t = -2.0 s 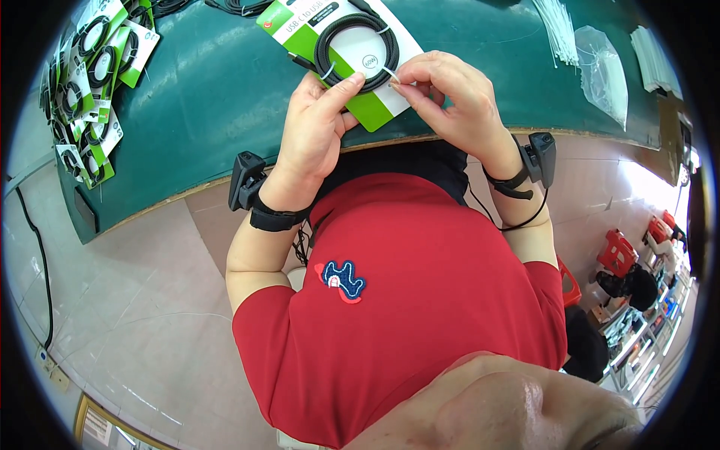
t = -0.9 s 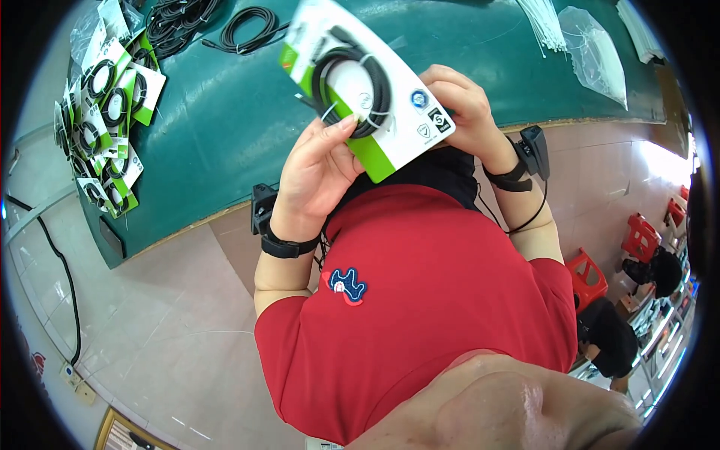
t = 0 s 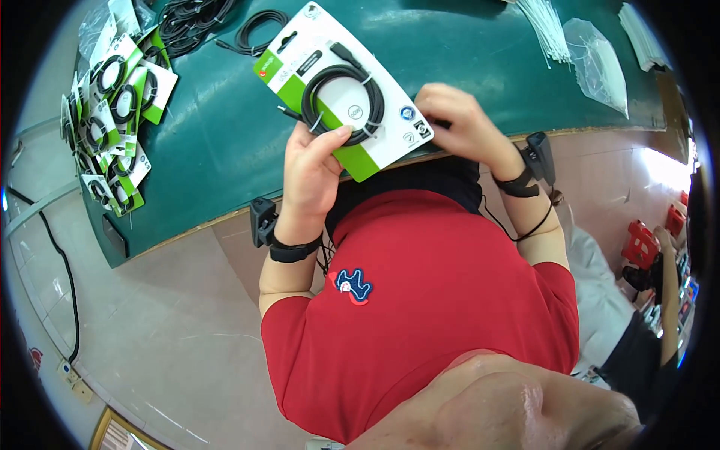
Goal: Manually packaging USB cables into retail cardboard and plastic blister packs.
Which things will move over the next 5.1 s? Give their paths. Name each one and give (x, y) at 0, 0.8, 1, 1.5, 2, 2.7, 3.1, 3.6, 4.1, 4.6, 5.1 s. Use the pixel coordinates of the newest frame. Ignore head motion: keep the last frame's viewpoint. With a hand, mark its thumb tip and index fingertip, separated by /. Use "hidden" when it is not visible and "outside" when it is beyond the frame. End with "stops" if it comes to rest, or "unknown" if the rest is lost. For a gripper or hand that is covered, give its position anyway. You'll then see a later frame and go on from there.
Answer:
left hand: (347, 131)/(345, 102) (363, 115)/(362, 97) (374, 120)/(368, 96) (375, 120)/(372, 101) (393, 115)/(384, 102) (349, 95)/(360, 97) (342, 99)/(356, 96) (337, 106)/(350, 98) (344, 114)/(348, 111) (347, 128)/(341, 117) (122, 148)/(117, 141)
right hand: (419, 123)/(424, 111) (393, 90)/(390, 53) (382, 101)/(377, 75) (380, 115)/(378, 94) (366, 96)/(383, 88) (385, 148)/(382, 130) (388, 145)/(381, 131) (393, 84)/(391, 53) (377, 89)/(363, 60) (369, 101)/(341, 89) (473, 74)/(460, 62)

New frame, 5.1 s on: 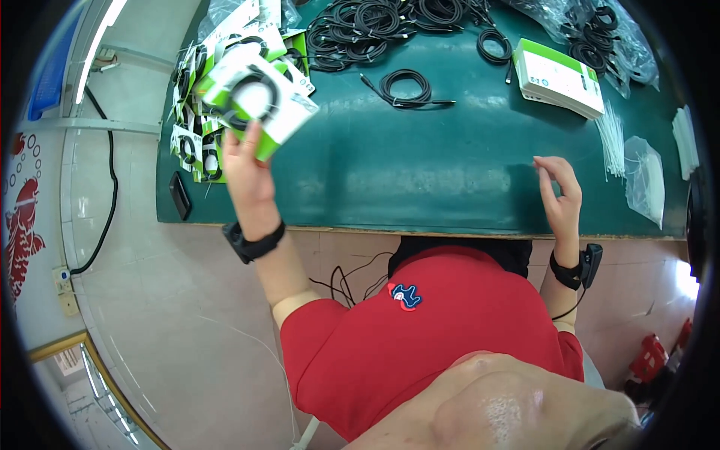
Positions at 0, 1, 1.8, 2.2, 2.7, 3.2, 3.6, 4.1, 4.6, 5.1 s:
coiled black USB cable: (405, 89) (405, 86) (455, 127) (484, 166) (491, 181) (496, 197) (493, 191) (474, 174) (494, 175) (501, 166)
left hand: (254, 124)/(248, 115) (406, 112)/(407, 101) (447, 164)/(446, 147) (458, 184)/(465, 178) (471, 199)/(475, 194) (477, 193)/(478, 196) (477, 181)/(477, 181) (488, 169)/(498, 160) (492, 186)/(508, 205) (474, 167)/(492, 164)
right hand: (544, 173)/(538, 161) (533, 166)/(528, 156) (517, 180)/(511, 169) (497, 190)/(488, 182) (512, 190)/(506, 174) (513, 202)/(508, 189) (505, 209)/(504, 183) (486, 225)/(485, 203) (503, 170)/(490, 176) (499, 167)/(510, 146)

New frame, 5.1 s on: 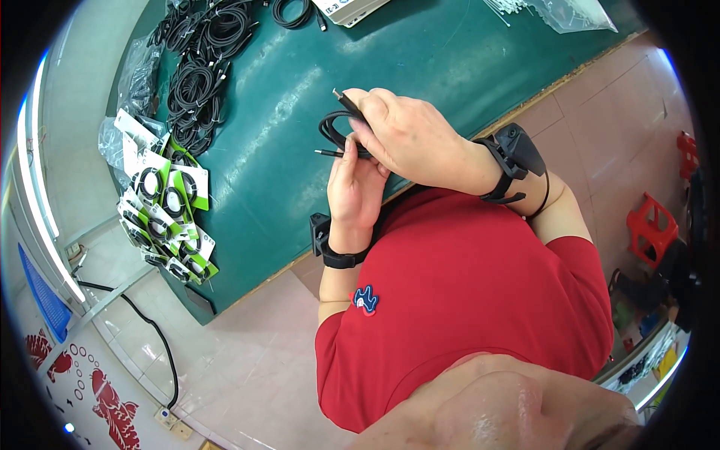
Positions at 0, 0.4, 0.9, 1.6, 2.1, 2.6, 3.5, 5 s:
coiled black USB cable: (349, 133) (359, 139) (353, 125) (362, 103) (375, 130) (381, 148) (385, 149) (390, 141)
left hand: (345, 142)/(364, 121) (355, 143)/(374, 124) (308, 147)/(324, 112) (296, 145)/(308, 151) (306, 142)/(323, 174) (361, 140)/(371, 121) (358, 133)/(370, 124) (348, 113)/(374, 104)
right hand: (358, 129)/(352, 98) (356, 143)/(347, 109) (367, 114)/(347, 89) (401, 89)/(374, 67) (408, 114)/(378, 97) (396, 127)/(369, 113) (380, 102)/(407, 140) (379, 95)/(411, 126)

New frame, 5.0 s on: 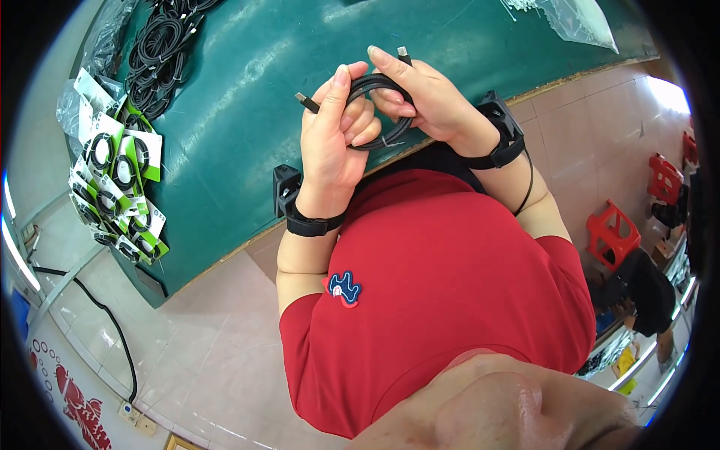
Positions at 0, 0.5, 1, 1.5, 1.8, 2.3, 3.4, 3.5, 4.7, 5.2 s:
coiled black USB cable: (376, 111) (384, 115) (389, 119) (387, 104) (392, 93) (371, 96) (508, 26) (509, 25) (394, 103) (393, 109)
green and white cardboard backing card: hidden hidden hidden hidden hidden hidden outside outside (405, 110) (408, 114)
left hand: (333, 74)/(364, 69) (410, 151)/(391, 134) (406, 155)/(390, 137) (368, 84)/(374, 88) (348, 70)/(371, 94) (317, 68)/(338, 90) outside outside (405, 148)/(410, 139) (407, 151)/(411, 143)
right hand: (370, 60)/(400, 99) (385, 63)/(425, 101) (396, 64)/(433, 108) (392, 55)/(424, 99) (395, 45)/(414, 90) (426, 100)/(421, 78) (513, 62)/(528, 55) (514, 62)/(528, 55) (437, 117)/(433, 109) (428, 130)/(426, 123)

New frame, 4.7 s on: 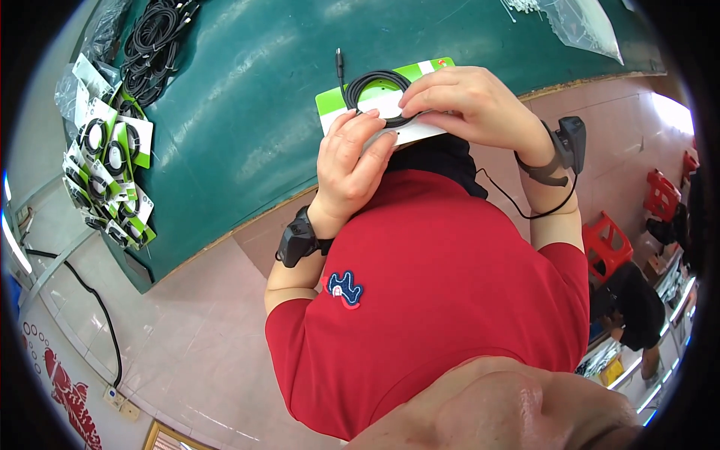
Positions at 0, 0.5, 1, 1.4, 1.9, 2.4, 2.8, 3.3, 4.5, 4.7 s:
coiled black USB cable: (378, 98) (377, 104) (386, 104) (384, 105) (385, 98) (350, 75) hidden hidden hidden hidden
green and white cardboard backing card: (388, 106) (392, 110) (406, 114) (411, 106) (412, 100) (379, 67) (338, 64) (336, 68) (392, 116) (394, 127)
white zip tie: hidden hidden hidden hidden (479, 3) outside outside (431, 28) (379, 83) (385, 91)
left hand: (388, 145)/(392, 136) (390, 148)/(393, 139) (390, 149)/(399, 140) (383, 143)/(397, 134) (382, 134)/(394, 127) (325, 112)/(319, 102) (286, 110)/(273, 95) (283, 112)/(271, 95) (357, 112)/(353, 97) (366, 121)/(363, 104)
right hand: (422, 114)/(417, 106) (412, 127)/(410, 120) (416, 129)/(415, 119) (474, 30)/(475, 20) (509, 24)/(513, 21) (525, 31)/(516, 16) (512, 37)/(501, 21) (473, 33)/(469, 19) (419, 40)/(411, 18) (408, 47)/(415, 30)

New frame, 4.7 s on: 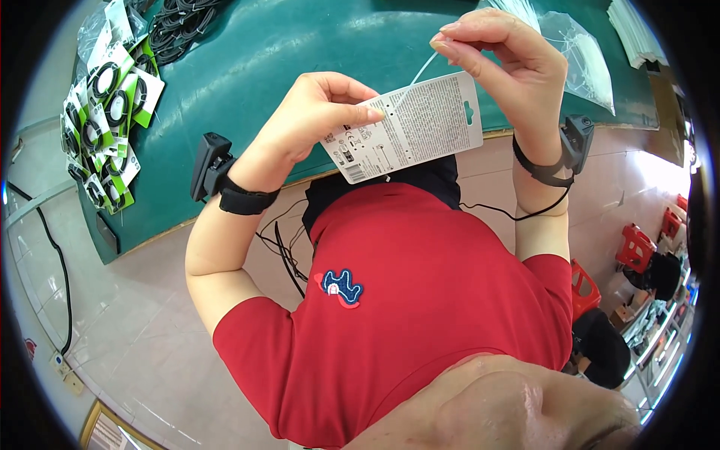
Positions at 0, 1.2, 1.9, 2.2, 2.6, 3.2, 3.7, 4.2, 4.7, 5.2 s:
green and white cardboard backing card: (403, 128) (400, 141) (396, 165) (397, 167) (398, 167) (397, 169) (398, 170) (425, 154) (402, 144) (407, 155)
white zip tie: (416, 79) (394, 101) (389, 138) hidden hidden hidden hidden (395, 114) (378, 119) (389, 109)
left hand: (379, 116)/(378, 102) (381, 127)/(380, 114) (384, 145)/(385, 133) (393, 150)/(385, 137) (394, 149)/(384, 140) (392, 152)/(387, 142) (393, 153)/(386, 146) (375, 164)/(375, 155) (366, 152)/(368, 142) (371, 168)/(374, 162)
right hand: (444, 47)/(454, 35) (409, 91)/(404, 84) (401, 139)/(401, 131) (405, 144)/(400, 135) (412, 143)/(399, 136) (417, 149)/(405, 145) (418, 148)/(412, 143) (412, 106)/(408, 117) (388, 118)/(384, 123) (396, 120)/(391, 118)

